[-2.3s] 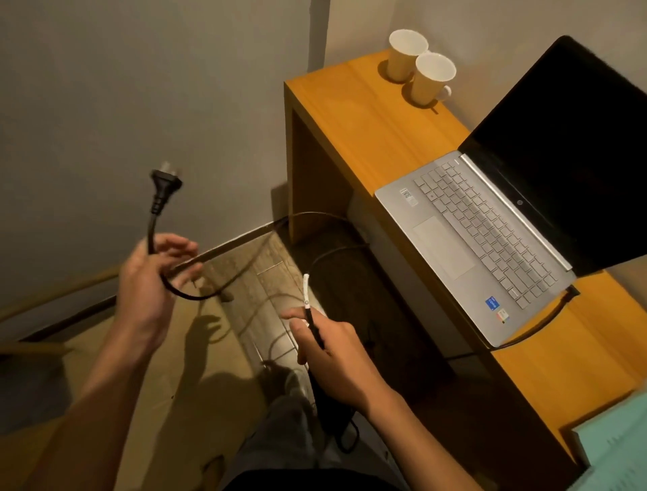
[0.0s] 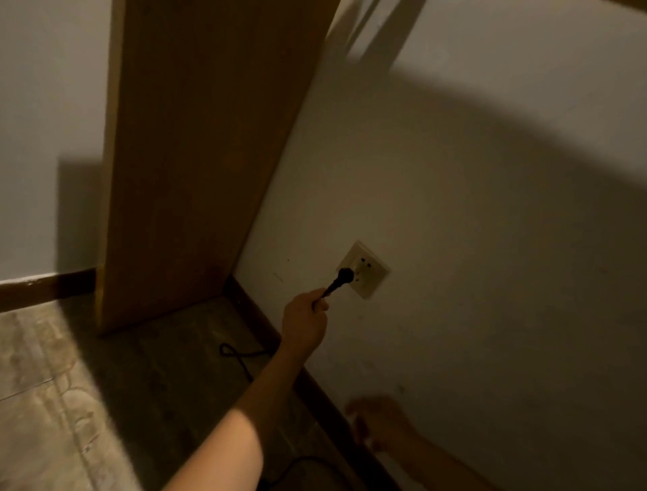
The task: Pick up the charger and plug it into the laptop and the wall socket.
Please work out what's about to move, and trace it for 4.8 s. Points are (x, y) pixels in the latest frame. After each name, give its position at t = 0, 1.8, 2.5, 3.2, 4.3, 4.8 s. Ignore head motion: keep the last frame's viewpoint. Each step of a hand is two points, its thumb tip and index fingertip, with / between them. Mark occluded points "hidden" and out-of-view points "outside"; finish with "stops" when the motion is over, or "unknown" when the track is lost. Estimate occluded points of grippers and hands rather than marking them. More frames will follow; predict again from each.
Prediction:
left hand: (316, 301)/(325, 295) (321, 298)/(329, 286) (339, 286)/(336, 293) (340, 282)/(338, 280) (345, 287)/(342, 285) (343, 288)/(340, 296)
right hand: (344, 404)/(338, 417) (344, 276)/(341, 285) (403, 298)/(406, 252) stops

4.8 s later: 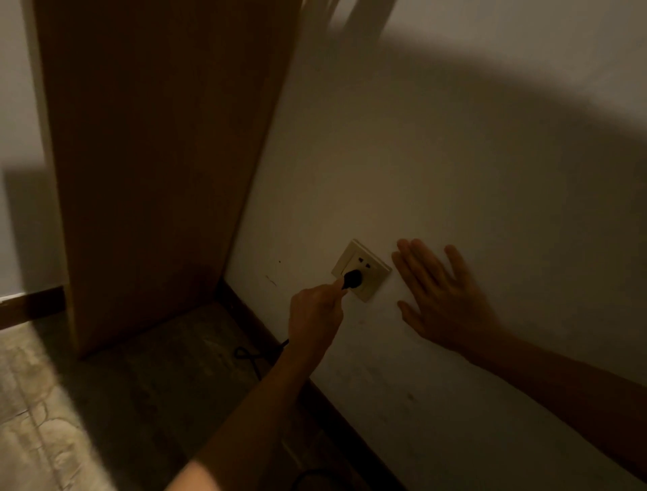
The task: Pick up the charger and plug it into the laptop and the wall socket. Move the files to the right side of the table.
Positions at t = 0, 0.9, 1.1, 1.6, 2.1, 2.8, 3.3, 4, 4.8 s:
left hand: (341, 292)/(338, 301) (344, 326)/(326, 271) (322, 358)/(297, 295) (479, 430)/(376, 360) unknown
right hand: (405, 297)/(405, 248) (395, 316)/(400, 262) (397, 340)/(410, 284) (604, 416)/(568, 326) unknown

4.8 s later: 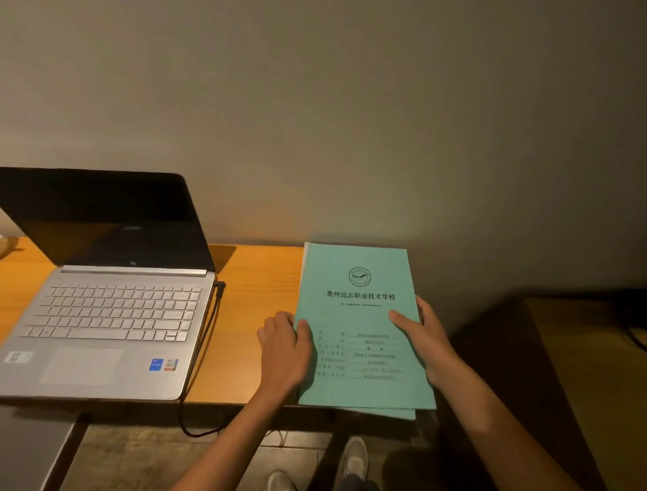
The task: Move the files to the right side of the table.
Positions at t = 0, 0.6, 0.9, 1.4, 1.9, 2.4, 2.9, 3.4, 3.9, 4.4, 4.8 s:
stack of teal files: (362, 326) (355, 307) (346, 251) (337, 273) (335, 270) (328, 296) (329, 322) (331, 315) (327, 317) (322, 312) (322, 312)
left hand: (304, 318)/(302, 330) (319, 299)/(309, 297) (298, 274)/(287, 252) (278, 283)/(261, 250) (257, 292)/(246, 257) (258, 285)/(253, 250) (277, 294)/(276, 309) (283, 305)/(291, 292) (278, 311)/(285, 297) (283, 292)/(268, 266) (184, 285)/(152, 234)
right hand: (390, 316)/(400, 300) (389, 299)/(392, 284) (378, 270)/(388, 242) (378, 278)/(382, 249) (402, 281)/(404, 254) (391, 284)/(387, 270) (370, 296)/(363, 300) (368, 299)/(388, 273) (364, 304)/(383, 277) (339, 280)/(354, 247) (194, 293)/(199, 235)

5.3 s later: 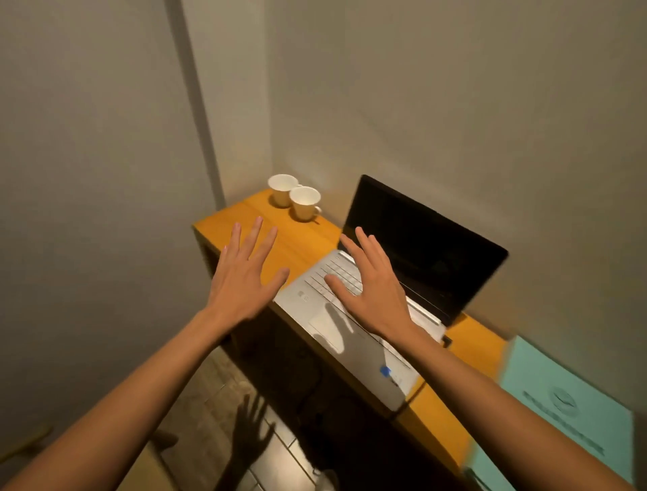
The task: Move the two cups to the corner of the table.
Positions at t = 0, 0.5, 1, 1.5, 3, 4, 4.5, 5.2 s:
white cup: (282, 189) (282, 189) (282, 189) (288, 186) (241, 206) (216, 209) stops
white cup: (305, 202) (305, 202) (305, 202) (303, 204) (267, 219) (259, 202) (257, 200) (248, 196)
left hand: (287, 268)/(272, 226) (248, 229)/(233, 199) (275, 190)/(264, 169) (288, 191)/(287, 166) (236, 214)/(239, 187) (214, 217)/(212, 188) (218, 212)/(214, 187) (221, 212)/(210, 189)
right hand: (327, 272)/(345, 232) (295, 222)/(314, 198) (299, 204)/(318, 183) (286, 203)/(314, 189) (246, 222)/(277, 204) (243, 208)/(266, 187) (239, 202)/(266, 183) (236, 201)/(260, 182)

